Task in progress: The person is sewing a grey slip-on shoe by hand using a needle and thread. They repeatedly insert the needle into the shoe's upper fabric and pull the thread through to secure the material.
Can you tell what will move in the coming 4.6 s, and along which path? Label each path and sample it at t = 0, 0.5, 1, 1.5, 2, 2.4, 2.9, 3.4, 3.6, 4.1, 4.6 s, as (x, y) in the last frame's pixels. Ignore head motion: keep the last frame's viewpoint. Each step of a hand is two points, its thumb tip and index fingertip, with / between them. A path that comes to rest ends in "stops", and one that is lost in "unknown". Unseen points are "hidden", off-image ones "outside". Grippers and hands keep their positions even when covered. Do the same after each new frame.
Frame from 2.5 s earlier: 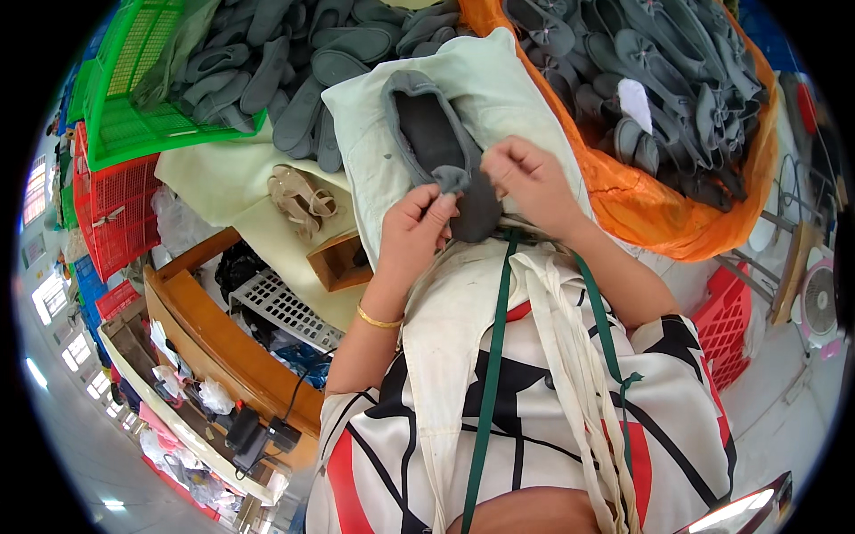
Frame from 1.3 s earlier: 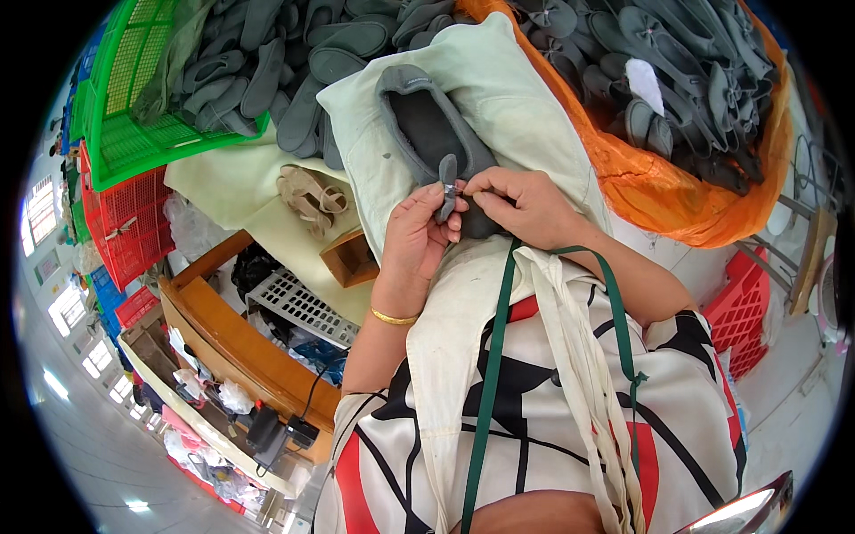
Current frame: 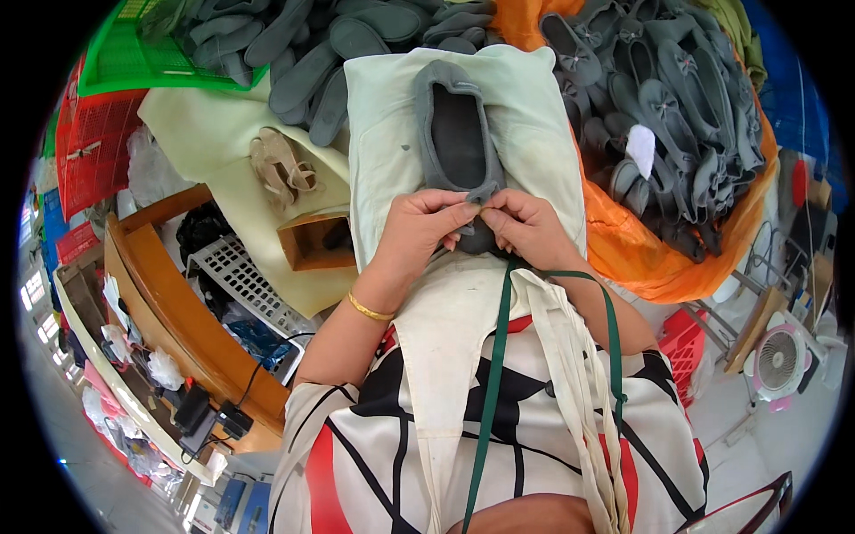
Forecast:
grey slip-on shoe: (460, 147) (460, 147) (460, 147) (460, 147) (460, 147) (460, 147) (460, 147) (460, 147) (460, 147) (460, 147) (454, 173)
grey fabric bow: (477, 200) (476, 199) (474, 194) (473, 197) (475, 200) (477, 200) (471, 203) (458, 215) (446, 219) (457, 227) (464, 244)
sewing needle with thread: (482, 206) (484, 204) (480, 205) (483, 202) (481, 209) (483, 206) (489, 181) (459, 190) (455, 206) (466, 206) (494, 186)
left hand: (469, 205)/(471, 203) (475, 205)/(475, 196) (468, 198)/(470, 193) (475, 198)/(470, 196) (475, 204)/(472, 196) (475, 203)/(473, 196) (474, 209)/(471, 203) (459, 216)/(456, 205) (450, 225)/(443, 211) (458, 233)/(458, 224) (457, 252)/(455, 236)
right hand: (486, 215)/(481, 218) (483, 207)/(487, 214) (483, 209)/(482, 213) (486, 210)/(484, 196) (482, 216)/(482, 186) (482, 212)/(483, 193) (501, 191)/(496, 179) (470, 191)/(474, 188) (466, 209)/(463, 206) (474, 207)/(480, 210) (500, 183)/(497, 205)

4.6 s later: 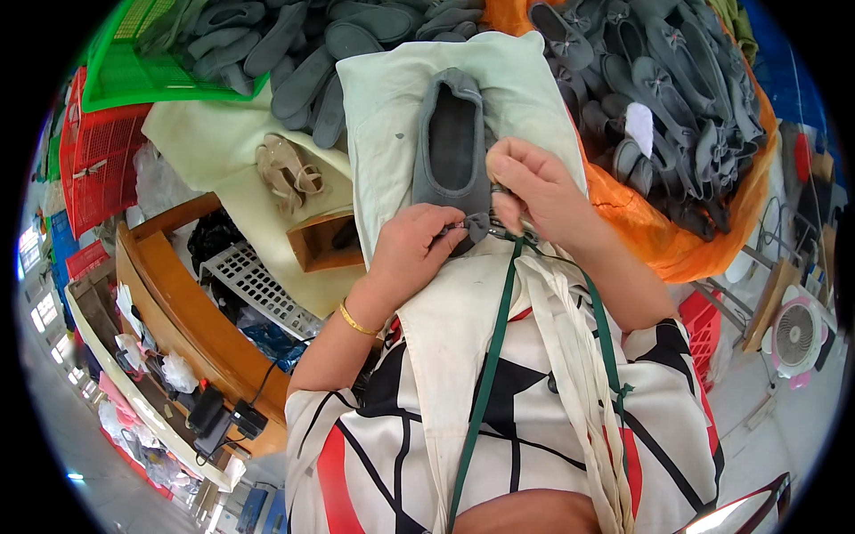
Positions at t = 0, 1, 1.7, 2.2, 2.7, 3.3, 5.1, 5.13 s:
sewing needle with thread: (489, 160) (467, 210) (462, 210) (458, 212) (442, 207) (443, 151) (457, 219) (457, 219)
right hand: (494, 157)/(493, 179) (488, 217)/(477, 210) (484, 215)/(477, 213) (471, 213)/(472, 207) (458, 190)/(466, 188) (443, 159)/(447, 174) (484, 240)/(478, 230) (483, 239)/(477, 228)

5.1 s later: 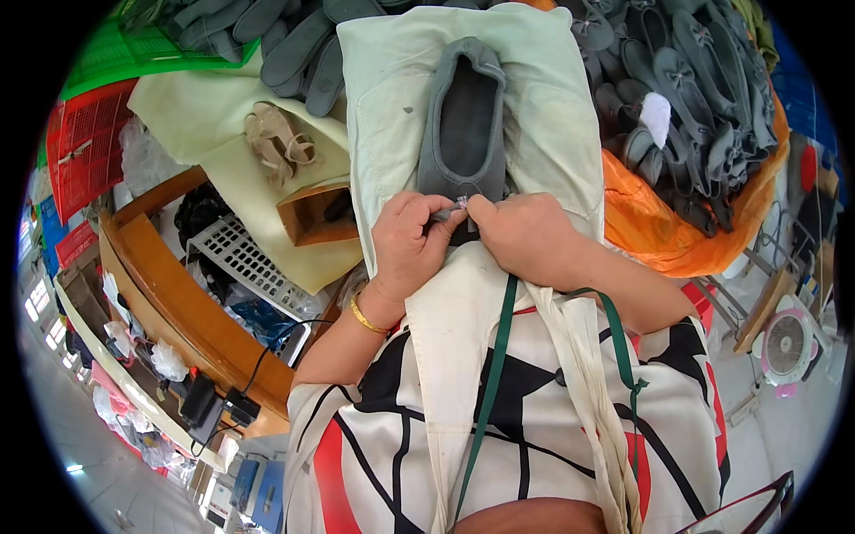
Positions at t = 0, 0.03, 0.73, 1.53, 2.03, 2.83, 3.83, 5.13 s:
grey slip-on shoe: (464, 136) (464, 136) (462, 133) (463, 135) (464, 128) (464, 138) (395, 163) (407, 139)
grey fabric bow: (461, 204) (461, 204) (463, 214) (465, 207) (464, 207) (471, 195) (368, 123) (398, 115)
sewing needle with thread: (466, 204) (466, 204) (449, 195) (429, 140) (420, 132) (466, 58) (470, 97) (409, 118)
left hand: (458, 214)/(449, 207) (458, 214)/(449, 207) (454, 220)/(459, 209) (454, 216)/(453, 202) (456, 213)/(455, 200) (457, 213)/(431, 201) (335, 89)/(339, 65) (390, 135)/(381, 116)
right hand: (495, 229)/(488, 218) (493, 228)/(487, 216) (467, 190)/(472, 191) (438, 138)/(440, 157) (422, 132)/(429, 150) (479, 66)/(469, 82) (458, 108)/(448, 101) (417, 121)/(407, 100)

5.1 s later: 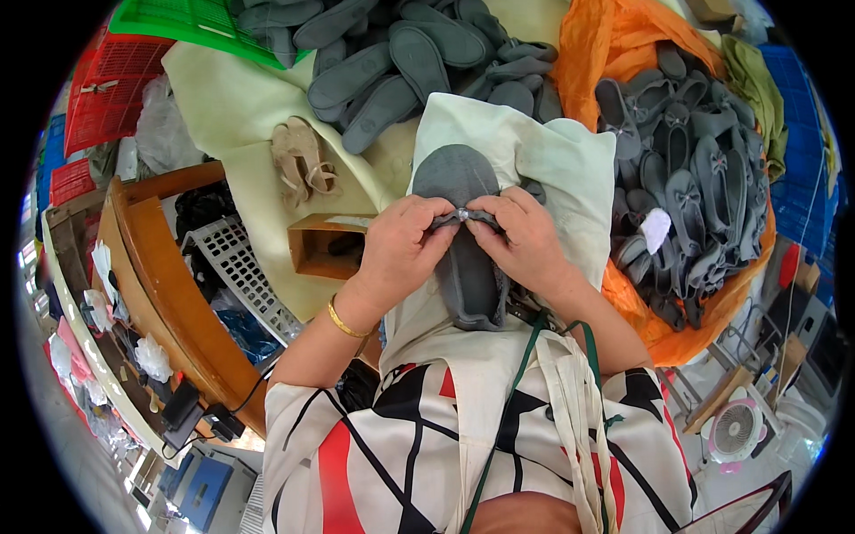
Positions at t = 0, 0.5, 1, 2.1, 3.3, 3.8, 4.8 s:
grey fabric bow: (462, 215) (465, 208) (458, 202) (445, 189) (448, 207) stops
sewing needle with thread: (472, 222) (481, 220) (490, 229) (500, 239) (463, 225) (463, 211) (460, 209)
left hand: (449, 230)/(448, 212) (455, 218)/(448, 215) (448, 186)/(442, 193) (459, 196)/(434, 196) (449, 199)/(441, 206) (448, 196)/(446, 202) (447, 196)/(447, 202)
right hand: (476, 225)/(476, 207) (486, 228)/(499, 217) (496, 238)/(516, 251) (499, 283)/(498, 256) (473, 231)/(472, 227) (475, 225)/(475, 218) (474, 226)/(473, 217)

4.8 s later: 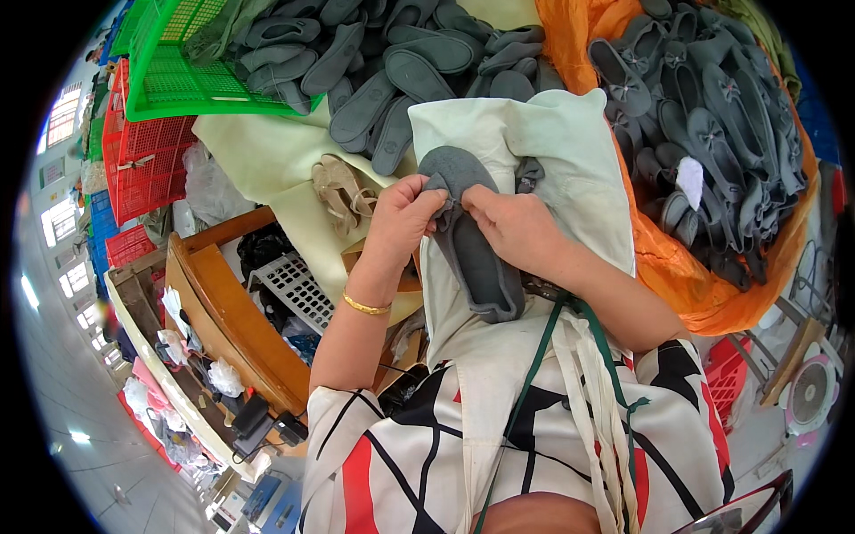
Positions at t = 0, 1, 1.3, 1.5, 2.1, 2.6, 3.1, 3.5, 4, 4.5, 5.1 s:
grey slip-on shoe: (470, 236) (471, 236) (471, 236) (471, 236) (475, 235) (472, 233) (475, 230) (474, 232) (474, 241) (507, 284) (501, 283)
grey fabric bow: (448, 199) (445, 197) (446, 196) (447, 195) (454, 196) (453, 193) (453, 189) (460, 189) (477, 184) (529, 231) (528, 232)
sewing needle with thread: (460, 200) (459, 200) (456, 195) (450, 188) (494, 147) (496, 175) (488, 208) (479, 211) (506, 219) (600, 241) (537, 244)
left hand: (443, 191)/(445, 196) (437, 189)/(444, 187) (442, 190)/(447, 189) (444, 191)/(448, 192) (455, 192)/(453, 196) (430, 196)/(426, 222) (438, 188)/(427, 197) (456, 214)/(462, 180) (455, 207)/(470, 180) (522, 245)/(533, 223) (523, 251)/(513, 249)
right hand: (477, 213)/(474, 205) (473, 210)/(474, 203) (462, 199)/(468, 193) (459, 192)/(463, 186) (502, 140)/(496, 155) (499, 185)/(506, 175) (499, 216)/(519, 222) (491, 219)/(511, 222) (509, 237)/(533, 247) (594, 256)/(596, 248) (550, 254)/(549, 246)

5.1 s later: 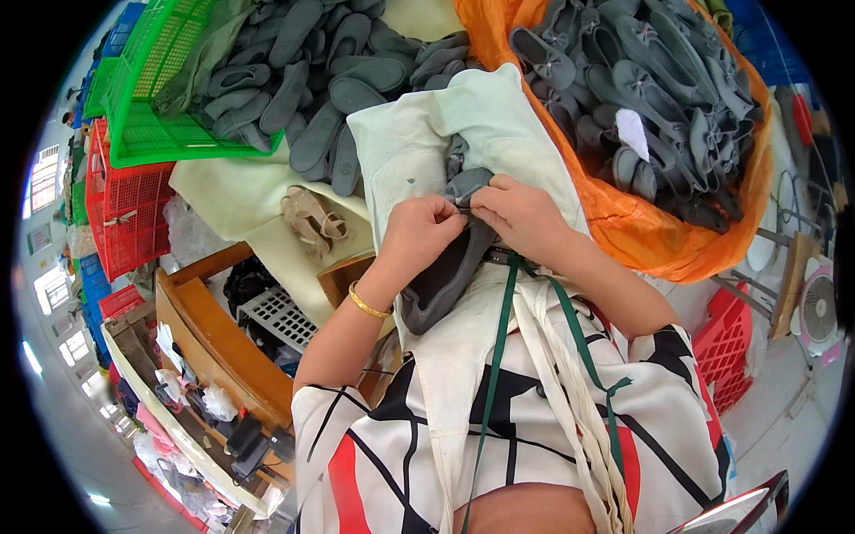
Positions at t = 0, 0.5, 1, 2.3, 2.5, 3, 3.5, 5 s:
sewing needle with thread: (468, 207) (463, 198) (461, 211) (481, 228) (497, 270) (508, 276) (513, 274) (529, 147)
small dark thread snips: (500, 255) (500, 255) (500, 255) (500, 255) (509, 247) (541, 230) (497, 227) (508, 239)
left hand: (461, 220)/(453, 222) (448, 210)/(447, 208) (448, 212)/(450, 212) (490, 273)/(490, 257) (489, 280)/(483, 275) (495, 283)/(487, 278) (500, 285)/(486, 284) (484, 258)/(476, 234)
right hand: (483, 214)/(480, 206) (484, 211)/(477, 205) (477, 207)/(476, 206) (499, 238)/(501, 232) (506, 253)/(520, 240) (529, 242)/(535, 228) (486, 215)/(502, 229) (531, 155)/(524, 152)

